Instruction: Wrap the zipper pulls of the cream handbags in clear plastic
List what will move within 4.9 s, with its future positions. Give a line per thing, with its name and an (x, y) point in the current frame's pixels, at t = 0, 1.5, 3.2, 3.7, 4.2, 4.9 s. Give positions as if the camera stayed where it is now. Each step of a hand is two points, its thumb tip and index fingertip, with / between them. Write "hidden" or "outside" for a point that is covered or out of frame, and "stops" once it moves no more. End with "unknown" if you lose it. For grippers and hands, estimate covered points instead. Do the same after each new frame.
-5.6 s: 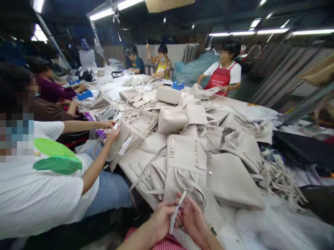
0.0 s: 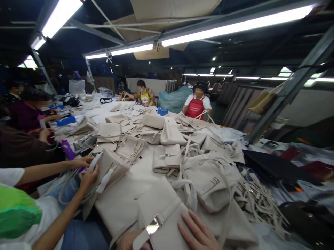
cream handbag with flap and gold clasp: (163, 219) (164, 238) (172, 236) (168, 235) (167, 231) (166, 240)
right hand: (186, 245)/(179, 224) (173, 215)/(175, 219) (187, 245)/(194, 219) (184, 228)/(187, 201) (175, 234)/(174, 198) (184, 231)/(179, 221)

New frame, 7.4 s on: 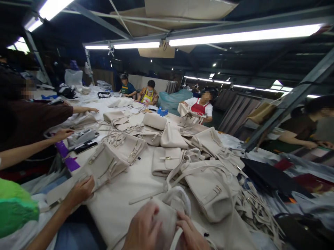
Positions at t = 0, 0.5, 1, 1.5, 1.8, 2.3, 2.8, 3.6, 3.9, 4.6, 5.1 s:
cream handbag with flap and gold clasp: (163, 224) (165, 235) outside stops
thin cream strap: (176, 237) (173, 239) (173, 249) outside outside outside outside outside outside outside outside
left hand: (134, 191)/(138, 190) (178, 203)/(176, 207) (172, 226)/(180, 223) (170, 234)/(166, 231) (173, 243)/(167, 241) (172, 233)/(167, 238) (171, 239)/(172, 238) outside/(170, 240) outside/(174, 249) outside outside
right hand: (183, 232)/(173, 226) (174, 231)/(167, 221) outside/(164, 237) (175, 238)/(171, 228) (171, 239)/(167, 241) (172, 238)/(171, 241) (177, 239)/(176, 245) outside/(179, 248) outside outside outside

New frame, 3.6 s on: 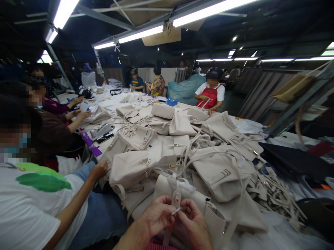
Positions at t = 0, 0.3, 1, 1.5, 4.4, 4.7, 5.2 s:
thin cream strap: (169, 231) (169, 231) (170, 239) (173, 231) (177, 223) (177, 225) (171, 227)
left hand: (176, 212)/(173, 203) (174, 212)/(175, 208) (177, 210)/(181, 214) (179, 213)/(185, 211) (182, 206)/(182, 204) (182, 203)/(177, 202) (179, 203)/(179, 205)
right hand: (175, 210)/(181, 208) (178, 210)/(184, 210) (174, 213)/(181, 217) (176, 218)/(186, 223) unknown

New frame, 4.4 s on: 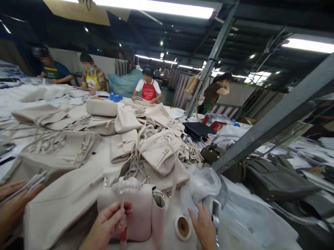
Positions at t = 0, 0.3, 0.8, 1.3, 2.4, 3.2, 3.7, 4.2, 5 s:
thin cream strap: (123, 229) (124, 232) (115, 241) outside outside outside outside hidden hidden
small clear plastic sheet: (189, 203) (190, 200) (160, 226) outside outside outside outside outside (101, 241)
left hand: (126, 208)/(129, 205) (126, 205)/(124, 206) (122, 208)/(123, 209) (116, 234)/(115, 238) (115, 225)/(113, 229) (103, 243)/(101, 247) (109, 244)/outside outside (127, 217)/(126, 215)

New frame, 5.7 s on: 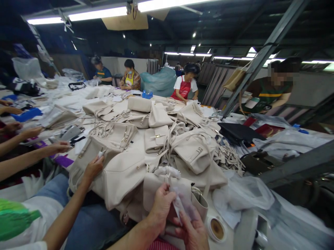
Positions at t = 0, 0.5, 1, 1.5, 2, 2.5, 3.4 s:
thin cream strap: hidden (160, 224) (160, 226) (159, 229) (158, 231) (160, 227) (163, 221)
small clear plastic sheet: (179, 201) (176, 202) (163, 204) (158, 200) (159, 201) (158, 199) (163, 202)
left hand: (177, 196)/(175, 190) (172, 184)/(172, 186) (165, 192)/(163, 202) (157, 198)/(159, 197) (155, 200)/(161, 200) (159, 199)/(160, 197) (166, 195)/(167, 197)
right hand: (180, 211)/(181, 202) (180, 216)/(176, 206) (174, 199)/(169, 197) (160, 192)/(165, 193) (163, 193)/(166, 189) (163, 194)/(166, 188) (163, 193)/(166, 184)

